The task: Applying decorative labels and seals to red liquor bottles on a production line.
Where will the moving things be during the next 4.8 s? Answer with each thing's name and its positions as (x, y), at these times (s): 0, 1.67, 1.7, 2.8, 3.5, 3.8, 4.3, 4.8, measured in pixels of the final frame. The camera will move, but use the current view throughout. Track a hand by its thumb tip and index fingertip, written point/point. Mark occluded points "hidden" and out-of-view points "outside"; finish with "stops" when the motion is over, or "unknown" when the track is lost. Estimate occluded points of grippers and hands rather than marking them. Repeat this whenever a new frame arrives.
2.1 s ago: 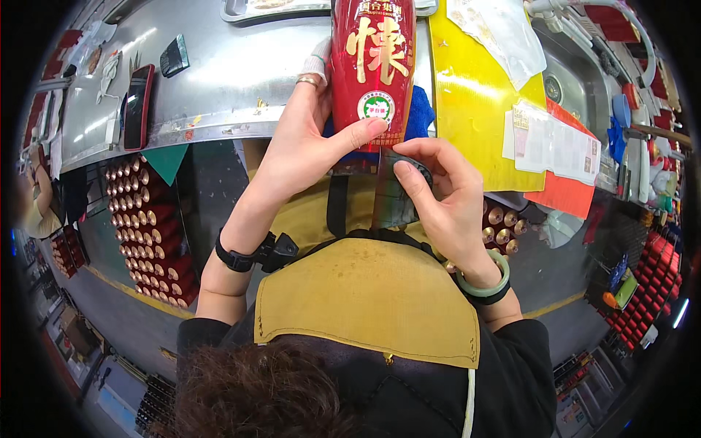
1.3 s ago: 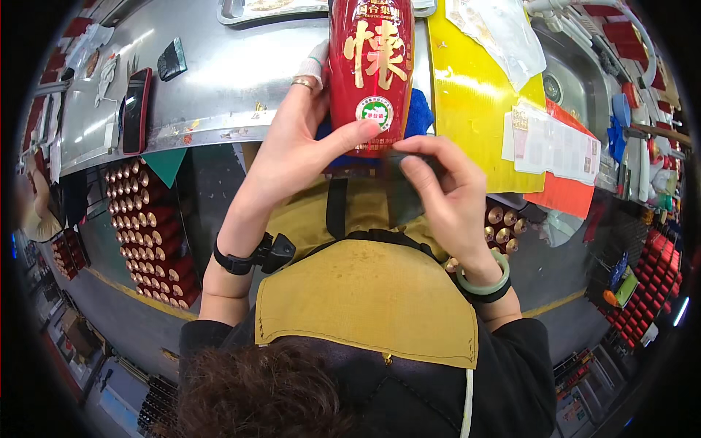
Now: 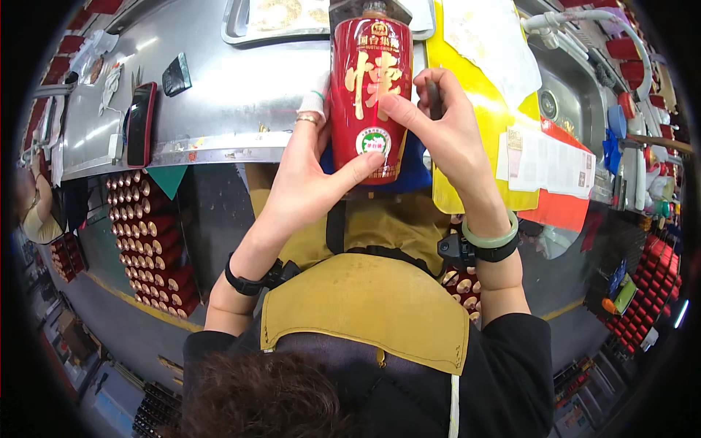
dark green scraper card: (434, 99) (408, 151) (416, 147) (410, 152) (408, 157) (419, 149) (390, 121) (350, 84)
left hand: (382, 155)/(342, 86) (381, 119)/(350, 90) (381, 119)/(350, 89) (349, 150)/(339, 106) (378, 198)/(356, 126) (371, 201)/(342, 137) (322, 226)/(284, 121) (359, 167)/(321, 96)
right hand: (386, 105)/(414, 86) (427, 132)/(434, 114) (429, 132)/(436, 116) (421, 146)/(432, 129) (420, 142)/(430, 125) (423, 144)/(434, 126) (363, 184)/(349, 175) (376, 87)/(364, 73)

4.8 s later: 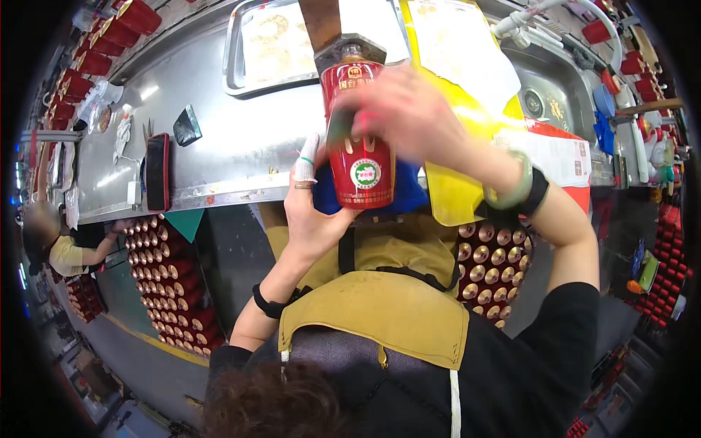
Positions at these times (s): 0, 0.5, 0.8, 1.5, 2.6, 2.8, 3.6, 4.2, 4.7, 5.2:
dark green scraper card: (340, 125) (368, 85) (363, 33) (367, 235) (358, 242) (359, 207) (362, 39) (378, 190) (342, 139) (368, 91)
left hand: (361, 195)/(318, 137) (358, 199)/(321, 142) (367, 197)/(298, 136) (356, 196)/(311, 135) (366, 194)/(323, 144) (366, 192)/(324, 141) (359, 196)/(313, 150) (345, 202)/(324, 153) (355, 202)/(304, 149) (346, 204)/(301, 147)
right hand: (362, 124)/(349, 113) (391, 104)/(369, 98) (380, 48)/(365, 31) (403, 232)/(391, 239) (393, 242)/(371, 237) (394, 240)/(370, 235) (375, 40)/(359, 27) (399, 200)/(384, 214) (362, 138)/(348, 121) (378, 93)/(365, 76)

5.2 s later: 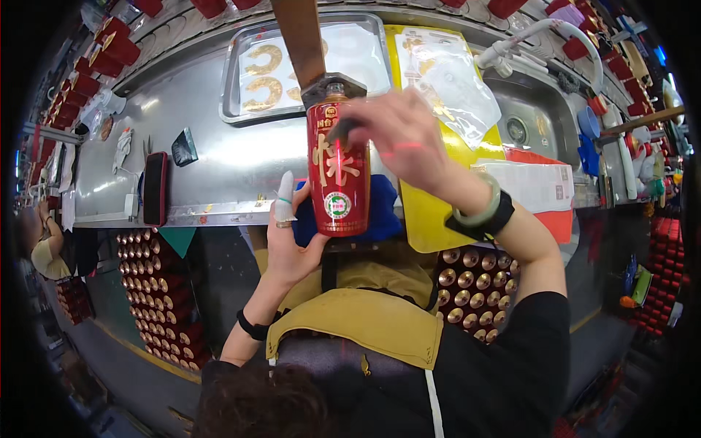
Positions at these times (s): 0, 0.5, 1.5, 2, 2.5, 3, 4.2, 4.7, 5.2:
dark green scraper card: (344, 130) (406, 178) (485, 136) hidden hidden hidden hidden hidden (386, 135)
translucent white cover sheet: (455, 88) (455, 88) (452, 89) (585, 120) (551, 261) (542, 275) hidden hidden hidden
gold square seal decal: (479, 176) (479, 176) (479, 176) (479, 176) (479, 176) (479, 176) (510, 126) (499, 110) (346, 148)
left hand: (327, 230)/(288, 177) (337, 226)/(304, 168) (347, 225)/(337, 171) (349, 224)/(336, 169) (347, 223)/(334, 165) (355, 222)/(304, 153) (353, 225)/(316, 161) (357, 231)/(302, 155) (359, 228)/(316, 147)
right hand: (353, 131)/(342, 117) (410, 188)/(408, 161) (482, 132)/(481, 127) (626, 143)/(625, 142) (572, 261)/(573, 263) (557, 273)/(560, 276) (505, 123)/(509, 121) (497, 93)/(504, 91) (353, 155)/(365, 149)

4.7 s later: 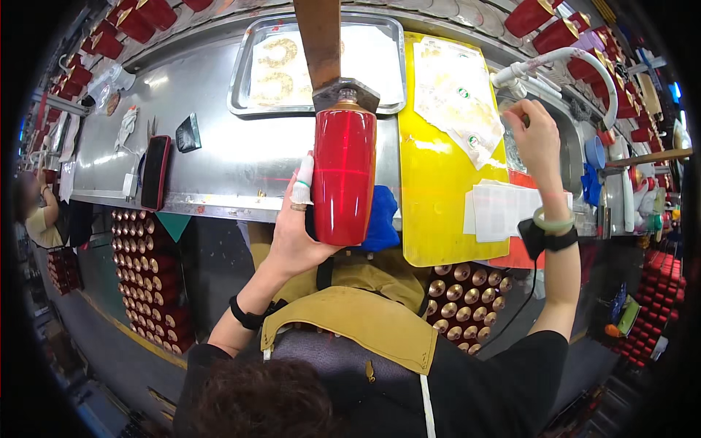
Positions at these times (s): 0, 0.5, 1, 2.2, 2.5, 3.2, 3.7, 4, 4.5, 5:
dark green scraper card: hidden (394, 148) (400, 136) (399, 149) (399, 149) (398, 150) (379, 209) (363, 241) stops
gold square seal decal: (509, 134) (352, 159) (346, 145) (345, 150) stops
left hand: (353, 238)/(307, 157) (356, 237)/(322, 151) (352, 186)/(327, 142) (351, 191)/(327, 148) (351, 192)/(327, 146) unknown
right hand: (509, 115)/(516, 114) (358, 165)/(371, 159) (358, 128)/(378, 123) (354, 141)/(376, 135) (355, 141)/(376, 134) (353, 144)/(374, 137) (378, 193)/(378, 174) (363, 229)/(362, 207) (362, 225)/(362, 206) (362, 226)/(364, 211)

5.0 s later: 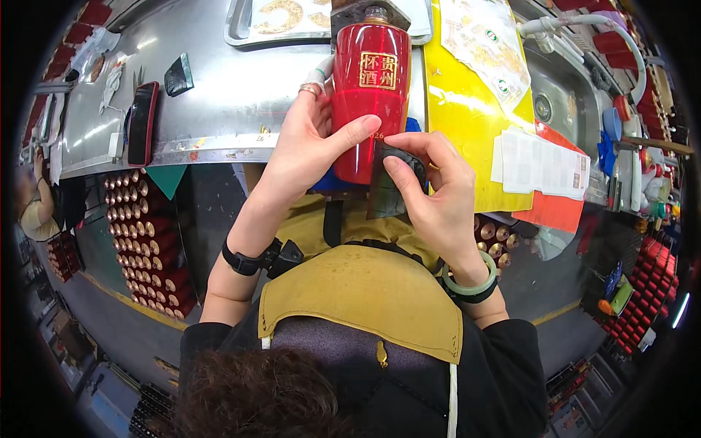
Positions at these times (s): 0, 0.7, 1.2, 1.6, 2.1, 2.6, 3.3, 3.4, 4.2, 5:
red liquor bottle: (370, 100) (368, 105) (357, 109) (353, 112) (344, 108) (349, 98) (367, 104) stops
dark green scraper card: (392, 180) (366, 70) outside (359, 8) hidden hidden (431, 42) (413, 56) (425, 95) (415, 101)
left hand: (378, 120)/(341, 65) (379, 123)/(340, 66) (273, 85)/(320, 65) (245, 86)/(295, 59) (244, 66)/(293, 45) (242, 70)/(295, 52) (339, 73)/(336, 55) (340, 74)/(334, 53) (353, 60)/(349, 36) (366, 61)/(352, 29)
right hand: (390, 165)/(394, 147) (383, 73)/(374, 51) (382, 51)/(369, 20) (359, 61)/(355, 42) (368, 95)/(365, 81) (364, 209)/(346, 208) (427, 49)/(432, 29) (415, 59)/(420, 39) (433, 80)/(425, 65) (426, 81)/(415, 69)

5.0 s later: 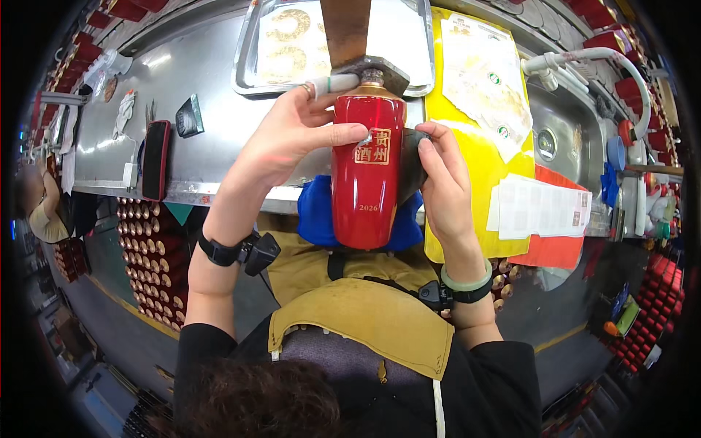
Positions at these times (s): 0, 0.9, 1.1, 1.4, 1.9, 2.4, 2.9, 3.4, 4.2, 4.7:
dark green scraper card: (412, 162) (441, 190) (435, 171) (451, 160) (349, 116) (423, 89) (447, 82) (477, 131) (391, 137) hidden
gold square seal decal: (372, 146) (377, 183) (377, 184) (383, 171) (371, 148) (371, 148) (371, 148) (371, 148) (371, 148) hidden
left hand: (362, 130)/(352, 86) (356, 196)/(369, 153) (356, 199)/(369, 151) (363, 175)/(366, 115) (301, 109)/(282, 72) (275, 181)/(302, 119) (371, 210)/(390, 127) (361, 218)/(393, 146) (329, 162)/(355, 96) (252, 98)/(318, 84)
right hand: (423, 142)/(413, 129) (419, 178)/(405, 148) (426, 180)/(400, 140) (434, 153)/(459, 108) (381, 112)/(360, 97) (415, 114)/(410, 94) (454, 93)/(458, 73) (485, 129)/(499, 107) (422, 160)/(408, 155) (363, 159)/(343, 149)

